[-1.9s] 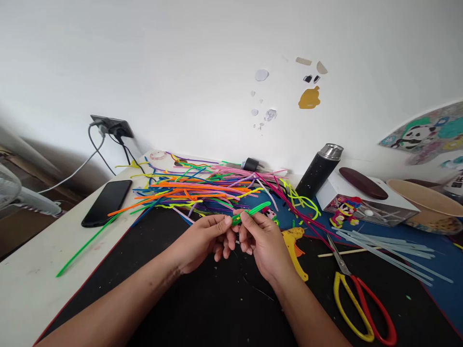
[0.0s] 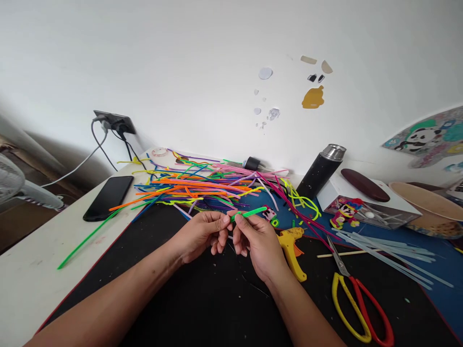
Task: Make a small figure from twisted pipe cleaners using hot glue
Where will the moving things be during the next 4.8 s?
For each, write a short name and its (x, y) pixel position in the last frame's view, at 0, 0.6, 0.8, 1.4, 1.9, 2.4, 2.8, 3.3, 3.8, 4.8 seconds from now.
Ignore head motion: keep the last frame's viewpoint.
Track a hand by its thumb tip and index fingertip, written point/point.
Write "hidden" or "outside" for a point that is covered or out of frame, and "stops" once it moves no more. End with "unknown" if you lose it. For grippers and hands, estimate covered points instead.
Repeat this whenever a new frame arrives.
folded green pipe cleaner: (248, 214) (248, 213) (248, 214) (245, 213) (232, 219) (228, 215) (230, 220) (228, 221) (226, 227) (228, 222)
left hand: (234, 215)/(232, 230) (235, 216)/(230, 231) (233, 214)/(228, 229) (230, 215)/(228, 220) (225, 210)/(223, 213) (222, 205)/(220, 213) (229, 216)/(224, 222) (234, 226)/(227, 226) (230, 228)/(230, 224) (227, 214)/(228, 216)
right hand: (236, 213)/(228, 220) (237, 211)/(228, 216) (236, 212)/(229, 222) (243, 207)/(237, 216) (226, 219)/(221, 212) (232, 217)/(228, 218) (234, 214)/(234, 226) (229, 219)/(234, 234) (226, 224)/(229, 241) (228, 223)/(226, 237)

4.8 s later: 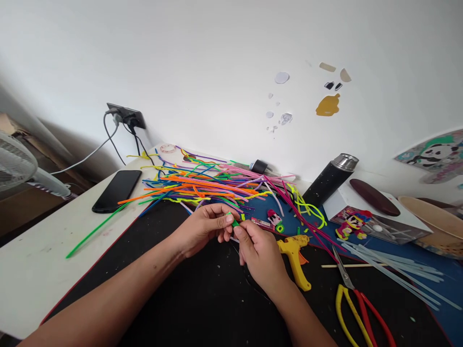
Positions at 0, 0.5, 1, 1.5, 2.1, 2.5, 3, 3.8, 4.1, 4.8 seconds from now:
folded green pipe cleaner: (236, 225) (234, 226) (233, 225) (231, 228) (235, 224) (235, 226) (270, 201) (275, 199) (256, 206) (249, 210)
folded pink pipe cleaner: hidden hidden hidden hidden hidden hidden (253, 233) (253, 233) (247, 225) (240, 233)
left hand: (238, 217)/(236, 219) (236, 216)/(228, 222) (237, 214)/(227, 222) (234, 214)/(225, 224) (238, 218)/(232, 221) (239, 218)/(230, 224) (230, 202)/(232, 200) (245, 231)/(244, 233) (240, 220)/(240, 222) (247, 223)/(245, 222)
right hand: (235, 226)/(232, 240) (232, 228)/(230, 239) (236, 225)/(233, 243) (234, 228)/(233, 248) (236, 223)/(233, 234) (236, 226)/(231, 237) (270, 208)/(260, 216) (277, 205)/(266, 211) (257, 212)/(253, 221) (249, 216)/(246, 224)

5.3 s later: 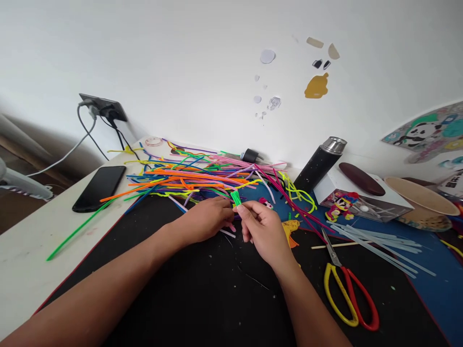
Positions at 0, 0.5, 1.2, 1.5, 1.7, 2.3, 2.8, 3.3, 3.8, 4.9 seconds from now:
folded green pipe cleaner: (236, 199) (243, 194) (241, 199) (242, 201) (249, 197) (263, 192) (252, 195) (249, 197) (246, 202) (235, 212)
folded pink pipe cleaner: (230, 208) (230, 193) (234, 200) (236, 203) (241, 200) (255, 194) (245, 197) (243, 197) (240, 205) hidden
folded purple pipe cleaner: (238, 216) (238, 216) (238, 216) (238, 216) (238, 216) (245, 205) (236, 194) (238, 199) (231, 206) (226, 220)
left hand: (229, 223)/(233, 225) (234, 192)/(229, 198) (239, 200)/(234, 202) (242, 205)/(235, 207) (238, 197)/(235, 207) (243, 210)/(239, 210) (239, 196)/(232, 200) (244, 206)/(236, 205) (234, 208)/(228, 210) (215, 176)/(215, 180)
right hand: (237, 205)/(235, 214) (245, 199)/(239, 208) (236, 205)/(234, 218) (234, 206)/(237, 223) (240, 201)/(243, 219) (256, 194)/(256, 215) (243, 200)/(246, 219) (239, 202)/(245, 221) (238, 207)/(242, 222) (232, 218)/(241, 233)

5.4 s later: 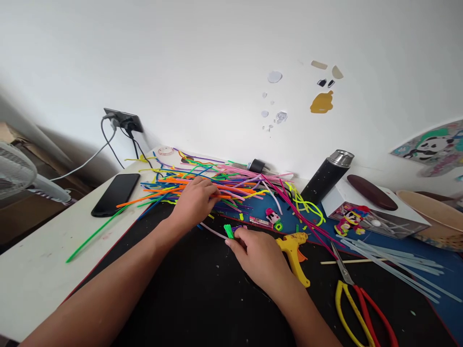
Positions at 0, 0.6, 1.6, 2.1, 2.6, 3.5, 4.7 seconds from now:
folded green pipe cleaner: (229, 232) (209, 258) stops
yellow pipe cleaner: hidden hidden hidden (240, 197) (245, 194) (272, 202) (269, 198)
left hand: (218, 196)/(219, 198) (222, 201)/(227, 199) (224, 198)/(226, 200) (222, 198)/(221, 202) (220, 199)/(221, 200) (216, 189)/(221, 189) (240, 211)/(235, 226)
right hand: (231, 238)/(238, 248) (220, 253)/(222, 252) (246, 216)/(242, 215) (239, 210)/(239, 208) (243, 193)/(246, 202) (316, 183)/(299, 204) (242, 204)/(239, 212)

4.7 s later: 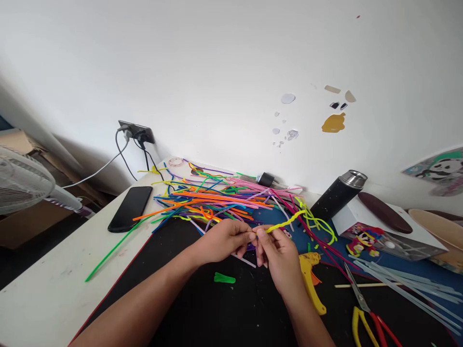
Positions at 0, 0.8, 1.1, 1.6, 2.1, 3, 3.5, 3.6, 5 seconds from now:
yellow pipe cleaner: (287, 223) (288, 227) (284, 225) (275, 220) (276, 222) (257, 228) (264, 249) (264, 250) (251, 241)
left hand: (258, 235)/(252, 248) (254, 229)/(245, 241) (251, 230)/(245, 242) (242, 216)/(232, 227) (234, 205)/(233, 206) (233, 198)/(236, 198) (262, 227)/(267, 238) (265, 232)/(270, 242) (259, 224)/(258, 224)
right hand: (260, 228)/(255, 233) (279, 220)/(268, 227) (293, 219)/(279, 222) (315, 218)/(297, 222) (321, 218)/(302, 220) (290, 222)/(274, 223) (268, 229)/(258, 241) (266, 231)/(257, 244) (255, 233)/(249, 251)

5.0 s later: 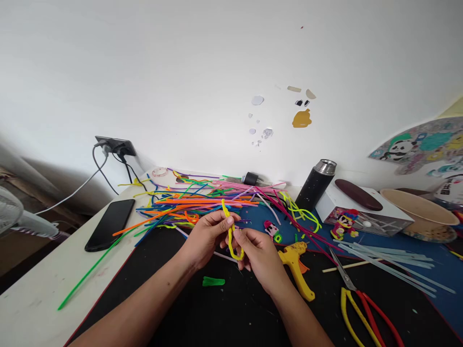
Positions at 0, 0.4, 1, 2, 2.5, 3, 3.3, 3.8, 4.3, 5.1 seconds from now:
yellow pipe cleaner: (232, 236) (223, 219) (218, 210) (223, 217) (222, 215) (220, 215) (220, 218) (219, 219) (218, 219) (221, 213)
left hand: (238, 218)/(239, 220) (224, 207)/(225, 209) (217, 199)/(218, 204) (226, 209)/(225, 208) (224, 207)/(225, 207) (212, 199)/(216, 198) (210, 198)/(213, 198) (210, 197)/(210, 202) (207, 197)/(207, 201) (224, 214)/(224, 216)
right hand: (235, 227)/(233, 248) (236, 225)/(229, 241) (233, 235)/(228, 239) (233, 232)/(230, 237) (234, 231)/(229, 241) (232, 231)/(228, 244) (233, 230)/(229, 245) (230, 233)/(227, 250) (231, 232)/(228, 250) (236, 228)/(231, 243)

